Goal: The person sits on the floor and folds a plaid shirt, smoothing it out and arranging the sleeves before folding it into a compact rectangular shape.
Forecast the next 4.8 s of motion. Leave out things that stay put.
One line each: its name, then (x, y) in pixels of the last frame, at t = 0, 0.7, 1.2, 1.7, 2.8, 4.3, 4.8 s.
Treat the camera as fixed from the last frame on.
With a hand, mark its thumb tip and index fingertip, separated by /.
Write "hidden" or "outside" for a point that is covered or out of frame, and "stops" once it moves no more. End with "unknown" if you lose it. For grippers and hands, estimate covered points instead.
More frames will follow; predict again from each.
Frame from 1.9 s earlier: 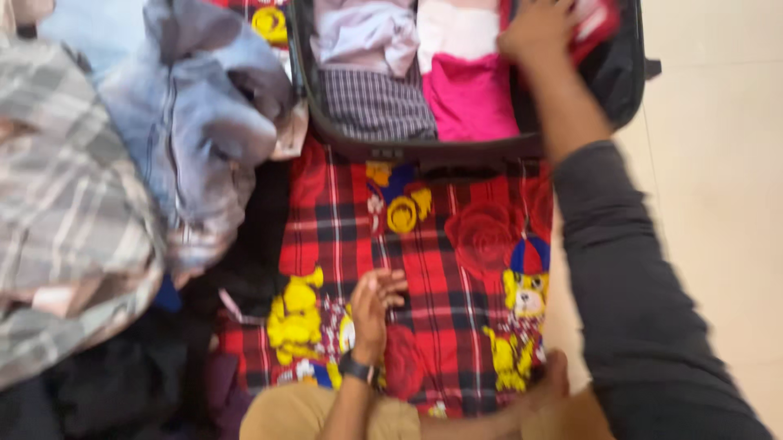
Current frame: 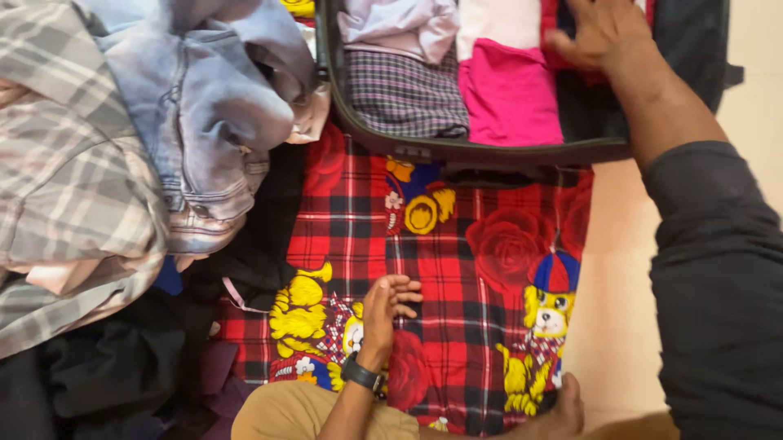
folded red and navy garment: (581, 34) (566, 86) stops
grey and white plaid shirt: (67, 183) (67, 183) (67, 183) (67, 183) (294, 288) (601, 318) (520, 282)
peach button shirt: (55, 275) (55, 275) (55, 275) (55, 275) (55, 275) (146, 341) (141, 362)
left hand: (382, 280)/(404, 278) (396, 282)/(408, 277) (408, 326)/(403, 322) (205, 307)/(191, 302) outside (189, 362)/(151, 339) (379, 332)/(379, 316)
right hand: (545, 34)/(565, 3) (554, 105)/(568, 66) (530, 409)/(520, 353) (496, 369)/(491, 326) (429, 431)/(410, 413) (549, 395)/(564, 364) (500, 416)/(511, 368)

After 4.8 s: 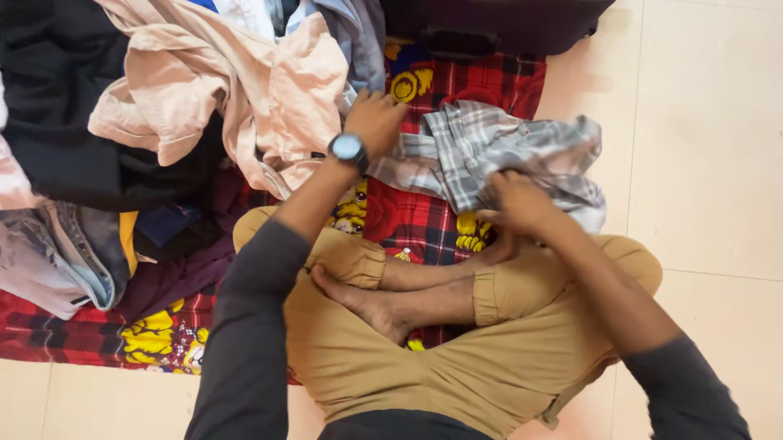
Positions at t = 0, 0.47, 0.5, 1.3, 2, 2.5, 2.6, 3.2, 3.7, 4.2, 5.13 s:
grey and white plaid shirt: (508, 156) (535, 123) (547, 123) (586, 140) (541, 148) (551, 168) (544, 167) (482, 164) (454, 249) (408, 225) (435, 190)
peach button shirt: (239, 92) (222, 92) (222, 95) (210, 149) (177, 145) (232, 107) (239, 111) (220, 158) (253, 113) stops
light blue jeans: (355, 43) (355, 43) (355, 43) (246, 47) (238, 58) (344, 61) (351, 62) (242, 55) (280, 59) stops
left hand: (397, 127)/(397, 117) (390, 105)/(361, 116) (389, 101)/(360, 115) (196, 66)/(172, 46) (431, 197)/(428, 174) (375, 147)/(323, 107) (398, 140)/(328, 106) (148, 38)/(119, 26) (421, 189)/(399, 165) (346, 100)/(332, 91) (467, 214)/(468, 202)
right hand: (481, 215)/(492, 182) (580, 132)/(581, 116) (608, 122)/(612, 110) (575, 129)/(617, 93) (714, 130)/(710, 121) (715, 101)/(698, 91) (695, 105)/(684, 96) (548, 229)/(544, 233) (433, 335)/(420, 315) (467, 221)/(468, 194) (491, 180)/(497, 171)

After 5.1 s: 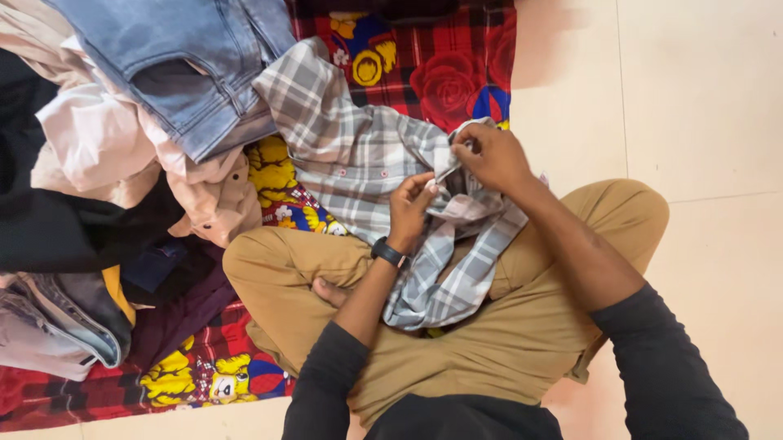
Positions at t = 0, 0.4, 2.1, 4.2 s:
grey and white plaid shirt: (391, 183) (397, 177) (379, 205) (465, 88)
peach button shirt: (153, 165) (153, 165) (167, 152) (189, 139)
light blue jeans: (184, 67) (184, 67) outside (94, 110)
left hand: (436, 189)/(434, 177) (439, 203)/(437, 206) outside (84, 50)/(109, 29)
right hand: (451, 152)/(456, 140) (449, 197)/(452, 188) (436, 233)/(435, 219) (635, 105)/(617, 78)

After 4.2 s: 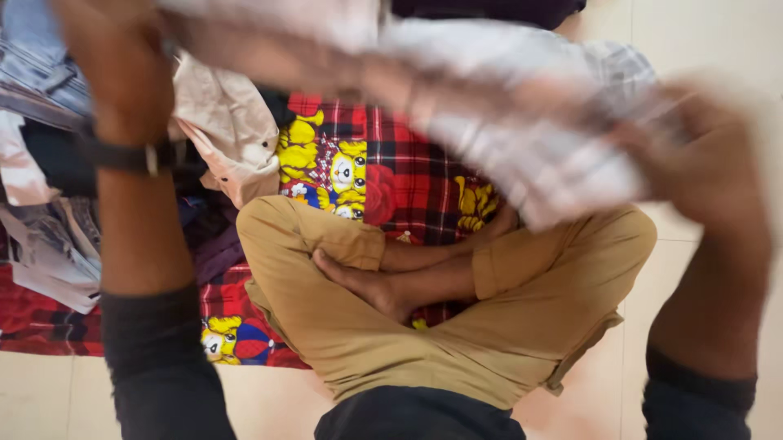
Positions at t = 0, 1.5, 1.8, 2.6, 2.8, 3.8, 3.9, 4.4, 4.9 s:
grey and white plaid shirt: (477, 104) (479, 243) (473, 256) (473, 254) (470, 250) (445, 240) (441, 230) (436, 224) (427, 205)
left hand: (154, 24)/(178, 10) (445, 289)/(447, 274) (456, 256)/(439, 255) (456, 267)/(444, 243) (423, 241)/(414, 234) (347, 197)/(340, 192) (307, 175)/(301, 171) (333, 185)/(318, 175) (324, 154)/(313, 152)
right hand: (639, 144)/(625, 116) (575, 118)/(571, 106) (508, 147)/(508, 134) (513, 138)/(514, 131) (570, 88)/(587, 94) (620, 95)/(615, 89) (658, 92)/(662, 81) (577, 140)/(568, 121) (569, 79)/(569, 55)

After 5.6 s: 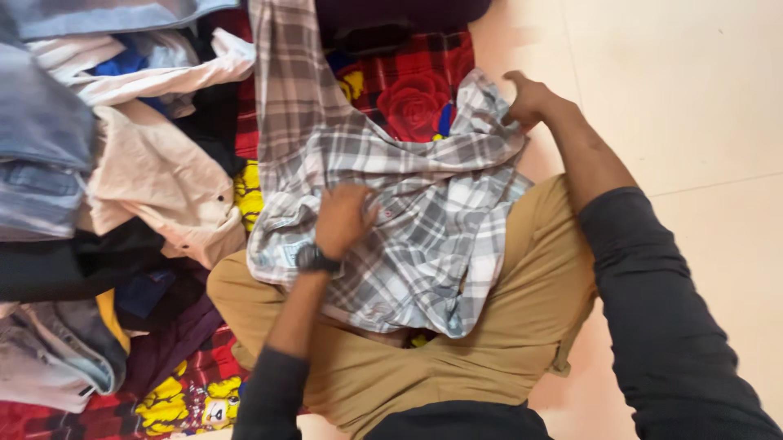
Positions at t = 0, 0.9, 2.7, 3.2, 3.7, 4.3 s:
grey and white plaid shirt: (398, 214) (397, 221) (395, 240) (422, 176) (413, 173) (399, 183)
left hand: (379, 208)/(373, 191) (323, 147)/(325, 146) (278, 135)/(283, 136) (275, 93)/(276, 88) (313, 95)/(305, 79) (290, 214)/(285, 218)
right hand: (510, 119)/(511, 79) (513, 126)/(497, 114) (528, 255)/(537, 250) unknown

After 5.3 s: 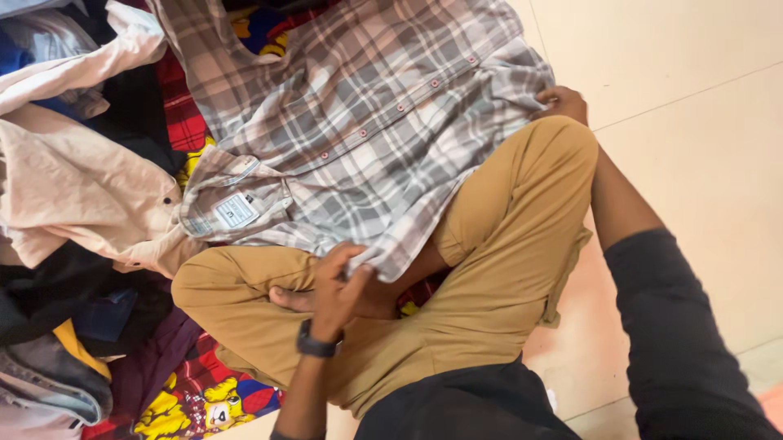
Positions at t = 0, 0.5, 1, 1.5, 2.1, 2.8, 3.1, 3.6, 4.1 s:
left hand: (367, 267)/(368, 254) (369, 300)/(373, 291) (383, 280)/(377, 291) stops
right hand: (533, 118)/(544, 94) (552, 96)/(559, 87) (553, 63)/(562, 61) (509, 75)/(515, 58) (547, 32)/(559, 31) (526, 12)/(526, 5) (509, 50)/(517, 44) (515, 60)/(522, 37) (517, 22)/(526, 18)

